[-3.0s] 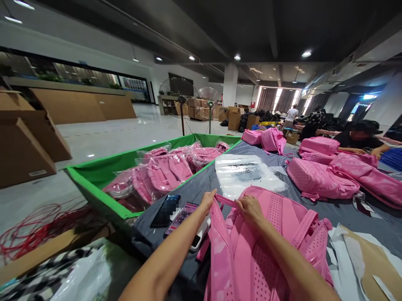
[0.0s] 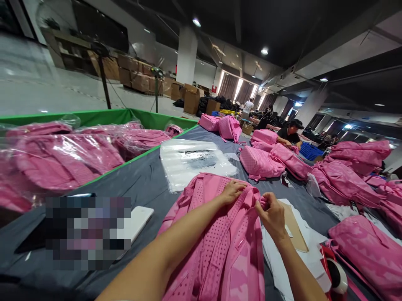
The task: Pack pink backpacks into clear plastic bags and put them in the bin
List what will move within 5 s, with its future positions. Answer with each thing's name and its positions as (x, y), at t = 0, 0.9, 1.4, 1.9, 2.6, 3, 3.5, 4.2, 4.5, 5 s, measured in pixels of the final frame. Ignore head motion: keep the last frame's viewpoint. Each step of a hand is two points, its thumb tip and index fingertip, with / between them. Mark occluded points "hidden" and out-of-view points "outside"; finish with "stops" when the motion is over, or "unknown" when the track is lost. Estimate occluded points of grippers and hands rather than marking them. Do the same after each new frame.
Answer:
pink backpack: (217, 247) (214, 260) (214, 237) (212, 243) (213, 237) (206, 270) (211, 258) (217, 239) (213, 234) (214, 230)
left hand: (243, 190)/(248, 188) (260, 209)/(272, 203) (254, 230)/(250, 234) (211, 276)/(195, 284) (218, 182)/(218, 177) (203, 207)/(208, 205) (227, 203)/(223, 193) (226, 215)/(227, 200) (227, 213)/(227, 199) (227, 211)/(227, 196)
right hand: (258, 201)/(261, 201) (270, 204)/(275, 209) (261, 174)/(260, 176) (231, 186)/(235, 183) (238, 189)/(236, 183) (235, 213)/(231, 207) (230, 193)/(231, 194) (240, 195)/(239, 187) (240, 191)/(238, 186) (209, 184)/(205, 181)

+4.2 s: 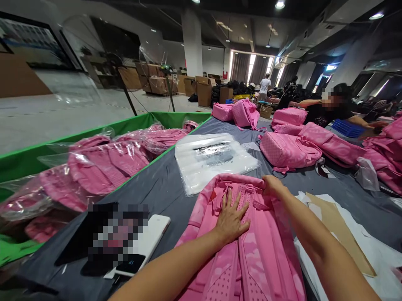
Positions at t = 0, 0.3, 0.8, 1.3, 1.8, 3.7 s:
pink backpack: (242, 247) (237, 240) (237, 238) (239, 247) (235, 237) (223, 247)
left hand: (250, 219)/(250, 201) (250, 217)/(249, 200) (251, 215)/(249, 196) (250, 214)/(249, 197) (249, 215)/(254, 218) unknown
right hand: (265, 193)/(263, 183) (264, 189)/(261, 182) (227, 183)/(223, 179) (234, 187)/(232, 181) (238, 223)/(238, 220) (239, 217)/(239, 205)

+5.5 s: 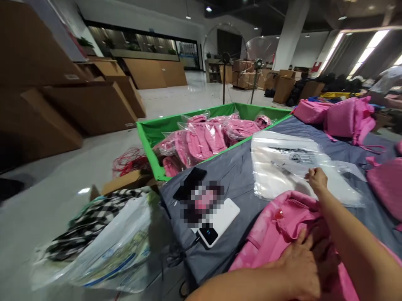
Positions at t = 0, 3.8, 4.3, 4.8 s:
clear plastic bag with black print: (301, 167) hidden outside outside
left hand: (337, 299)/(339, 252) outside outside outside
right hand: (305, 168)/(301, 171) outside unknown

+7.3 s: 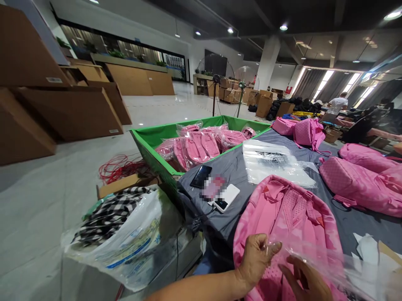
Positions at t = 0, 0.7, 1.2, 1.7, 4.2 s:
clear plastic bag with black print: (333, 272) outside (365, 292) (302, 220) (380, 270)
left hand: (283, 243)/(266, 255) (294, 214)/(293, 219) (260, 195)/(262, 197) (256, 213)/(269, 211) (301, 170)/(297, 173)
right hand: (284, 267)/(285, 259) (300, 245)/(318, 253) unknown

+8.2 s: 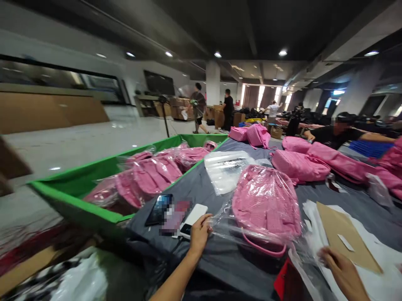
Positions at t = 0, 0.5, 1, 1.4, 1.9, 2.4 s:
clear plastic bag with black print: (264, 216) (256, 218) (253, 217) (250, 216) (255, 214) (255, 214)
small translucent white sheet: (309, 274) (309, 274) (319, 296) (307, 300) outside outside
left hand: (213, 219)/(213, 220) (215, 260)/(215, 278) (275, 277)/(283, 267) (275, 279)/(282, 284) (284, 299)/outside (278, 296)/outside
right hand: (315, 252)/(315, 257) outside (302, 272)/(295, 274) outside/(296, 284) outside outside

